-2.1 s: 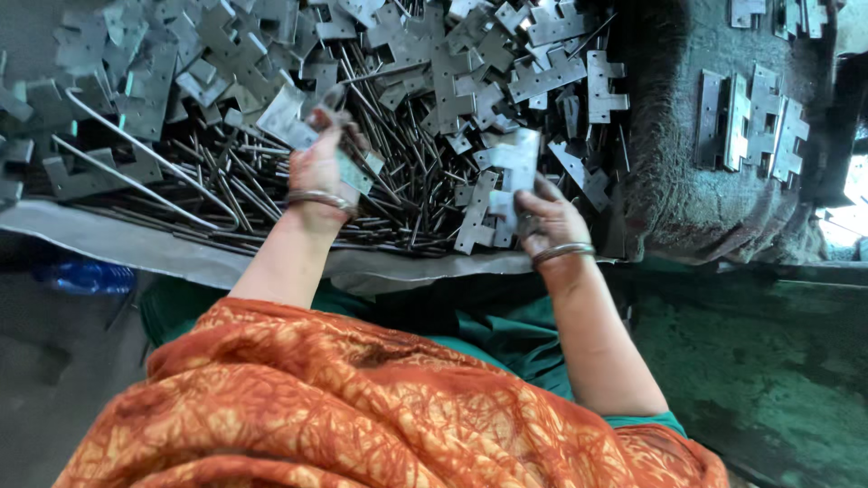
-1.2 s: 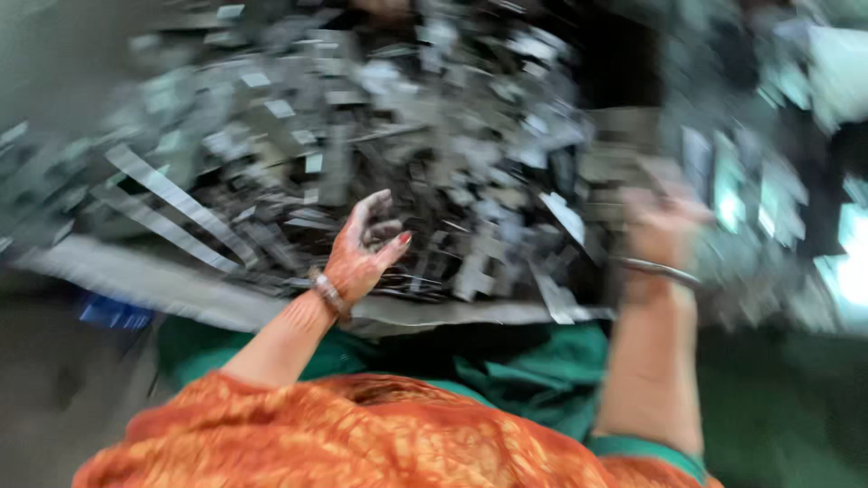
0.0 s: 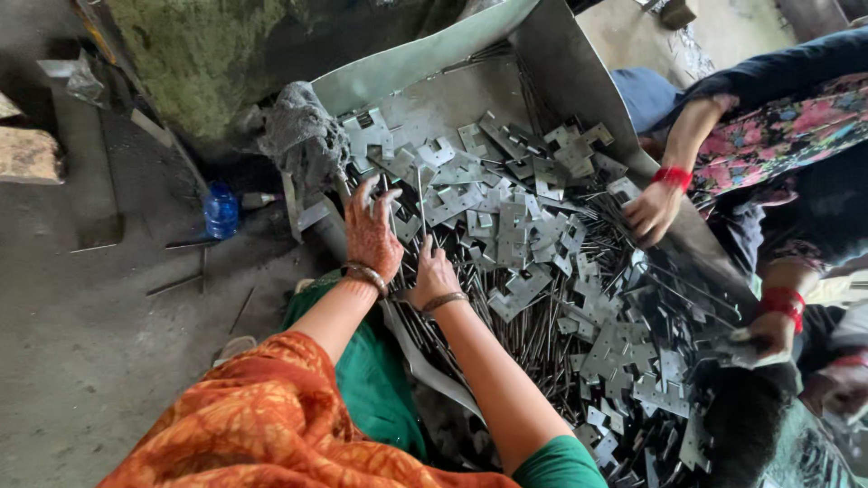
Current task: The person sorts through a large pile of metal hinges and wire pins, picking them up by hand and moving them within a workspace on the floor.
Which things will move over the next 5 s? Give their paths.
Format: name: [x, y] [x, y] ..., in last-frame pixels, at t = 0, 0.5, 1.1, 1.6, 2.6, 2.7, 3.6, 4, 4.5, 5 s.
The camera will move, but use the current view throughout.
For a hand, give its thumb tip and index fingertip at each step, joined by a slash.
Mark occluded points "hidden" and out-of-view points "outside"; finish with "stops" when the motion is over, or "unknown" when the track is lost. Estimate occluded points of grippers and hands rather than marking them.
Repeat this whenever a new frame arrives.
long metal rod tongs: [407, 210] [405, 198] [403, 131] [404, 150] [418, 135] [405, 129] [492, 184] [499, 311] [557, 308] [470, 285]
left hand: [386, 224]/[395, 189] [363, 152]/[361, 108] [340, 142]/[338, 101] [331, 130]/[332, 92] [321, 113]/[325, 81] [319, 117]/[324, 81] [322, 112]/[328, 81] [309, 119]/[309, 88] [402, 234]/[430, 210] [396, 204]/[408, 180]
right hand: [398, 298]/[433, 236] [394, 257]/[438, 212] [422, 186]/[443, 135] [436, 211]/[447, 159] [420, 219]/[443, 161] [413, 196]/[422, 141] [522, 240]/[532, 198] [536, 385]/[542, 325] [548, 365]/[584, 333] [515, 336]/[510, 284]

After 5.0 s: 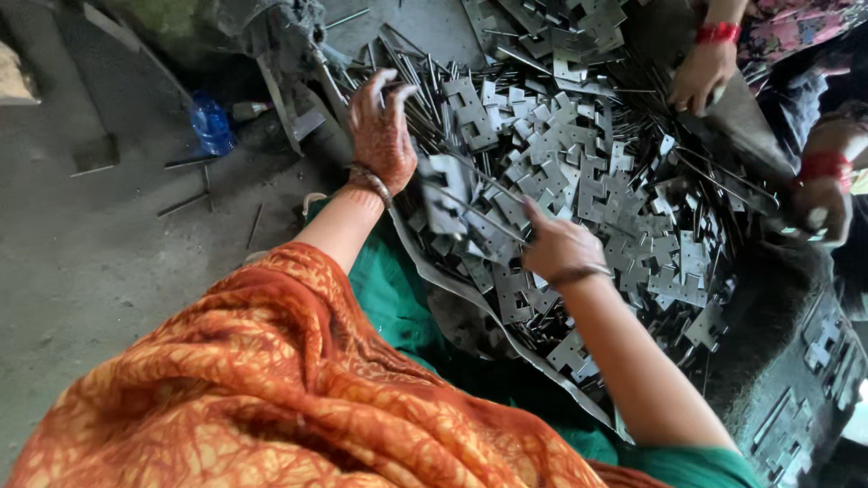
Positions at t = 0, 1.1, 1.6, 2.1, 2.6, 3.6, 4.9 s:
long metal rod tongs: [486, 203] [354, 135] [372, 126] stops
steel hinge leaf: hidden hidden [435, 200] [434, 170] [457, 184] [447, 176] [447, 176]
steel hinge leaf: hidden hidden hidden [567, 341] [568, 350] [597, 358] [577, 326]
steel hinge leaf: hidden hidden hidden hidden hidden [485, 221] [496, 256]
left hand: [399, 119]/[410, 89] [462, 222]/[467, 204] [435, 221]/[446, 182] [426, 219]/[437, 181] [462, 216]/[477, 208] [459, 236]/[483, 222] [481, 250]/[501, 248]
right hand: [537, 251]/[528, 198] [365, 197]/[391, 147] [572, 341]/[592, 321] [557, 332]/[575, 321] [561, 343]/[580, 332] [607, 376]/[611, 360] [568, 355]/[577, 337]

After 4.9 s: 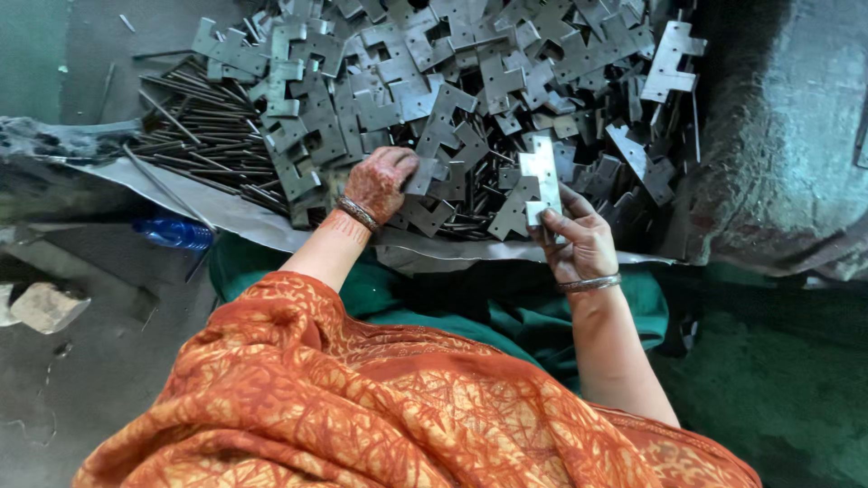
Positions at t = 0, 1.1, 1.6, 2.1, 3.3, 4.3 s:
steel hinge leaf: [540, 176] [790, 97] hidden hidden hidden hidden
steel hinge leaf: [420, 174] [794, 89] hidden hidden hidden hidden
steel hinge leaf: [513, 210] [513, 210] [513, 210] [513, 230] [555, 196] [544, 193]
steel hinge leaf: hidden hidden hidden [411, 223] [425, 212] [270, 100]
left hand: [403, 179]/[418, 162] [320, 199]/[307, 161] [336, 203]/[324, 182] [324, 132]/[333, 127] [443, 211]/[457, 197] [312, 122]/[292, 54]
right hand: [547, 213]/[551, 185] [797, 122]/[825, 84] [557, 229]/[529, 208] [531, 241]/[512, 220] [571, 220]/[564, 182] [572, 213]/[560, 188]

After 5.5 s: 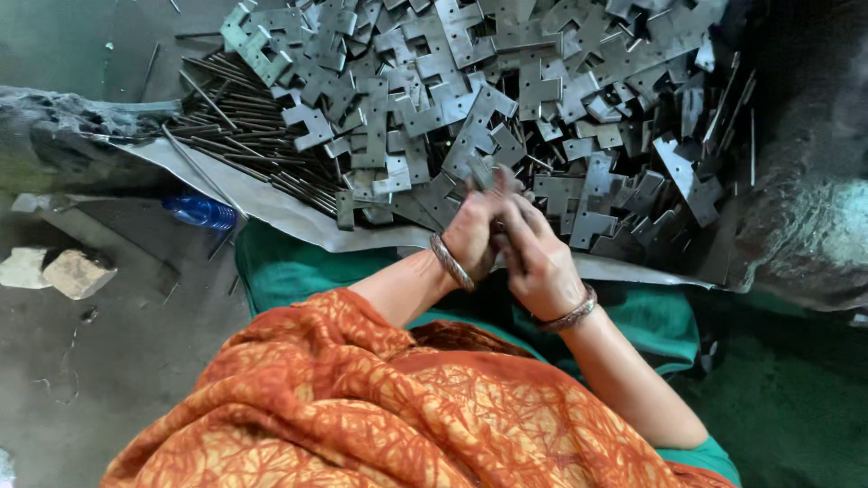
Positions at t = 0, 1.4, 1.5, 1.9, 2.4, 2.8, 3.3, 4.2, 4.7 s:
steel hinge leaf: hidden [309, 100] [276, 93] [391, 130] [388, 101] [441, 184] hidden hidden hidden
steel hinge leaf: hidden [620, 182] [612, 171] [583, 169] [593, 179] [500, 173] hidden hidden hidden
steel hinge leaf: hidden hidden hidden hidden hidden hidden hidden [373, 121] [304, 131]
steel hinge leaf: hidden hidden hidden hidden hidden hidden hidden [566, 187] [612, 187]
left hand: [508, 173]/[526, 181] [281, 101]/[274, 82] [261, 118]/[258, 99] [402, 145]/[397, 129] [410, 109]/[412, 103] [434, 169]/[467, 157] [397, 208]/[391, 165] [333, 111]/[326, 107] [340, 175]/[325, 101]
right hand: [505, 237]/[506, 193] [604, 179]/[627, 153] [655, 162]/[656, 139] [594, 154]/[586, 129] [609, 160]/[597, 151] [521, 191]/[524, 143] [680, 180]/[697, 130] [559, 211]/[558, 158] [624, 176]/[614, 174]

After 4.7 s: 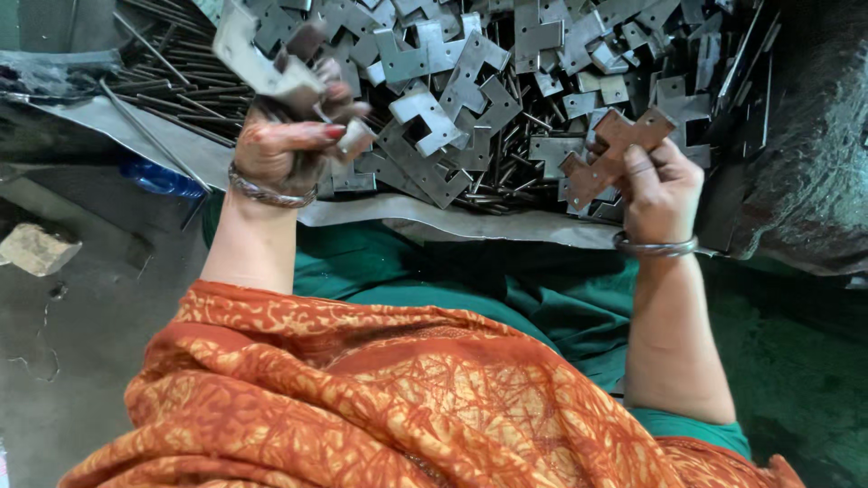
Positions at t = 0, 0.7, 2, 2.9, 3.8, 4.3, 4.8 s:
steel hinge leaf: [282, 79] [488, 172] outside hidden hidden hidden hidden
steel hinge leaf: [617, 156] [658, 161] outside hidden hidden hidden hidden
steel hinge leaf: hidden hidden [392, 113] [345, 50] [455, 111] [587, 90] [809, 73]
steel hinge leaf: hidden hidden hidden [649, 101] [628, 133] [588, 119] [806, 81]
left hand: [324, 132]/[306, 44] [481, 164]/[478, 164] [405, 149]/[424, 128] [346, 111]/[338, 35] [480, 87]/[495, 77] [495, 153]/[498, 92] [429, 123]/[435, 90]
right hand: [631, 145]/[620, 142] [684, 155]/[675, 138] outside [646, 133]/[668, 97] [618, 161]/[656, 106] [611, 139]/[622, 92] [771, 93]/[799, 52]

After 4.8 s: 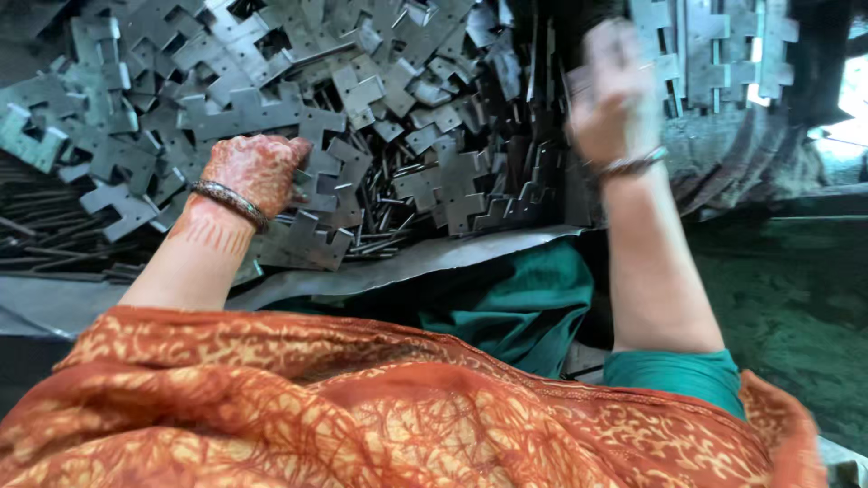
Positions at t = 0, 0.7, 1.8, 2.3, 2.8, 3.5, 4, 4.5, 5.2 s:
steel hinge leaf: hidden [341, 131] [348, 164] [276, 212] [393, 182] hidden hidden hidden hidden
steel hinge leaf: hidden [456, 176] [475, 176] [418, 171] [404, 173] hidden hidden hidden hidden
steel hinge leaf: hidden hidden hidden hidden hidden [327, 150] [157, 155] [256, 121] [302, 237]
steel hinge leaf: hidden hidden hidden hidden hidden hidden [372, 70] [427, 170] [329, 227]
left hand: [304, 190]/[299, 159] [359, 136]/[356, 128] [343, 159]/[348, 142] [253, 173]/[278, 171] [387, 202]/[386, 176] [330, 188]/[303, 157] [212, 201]/[182, 147] [283, 152]/[241, 133] [291, 211]/[323, 199]
right hand: [587, 83]/[592, 46] [443, 169]/[455, 135] [507, 174]/[514, 148] [443, 206]/[437, 172] [444, 212]/[430, 162] [506, 70]/[505, 46] [418, 83]/[415, 55] [462, 161]/[453, 146] [362, 262]/[346, 231]

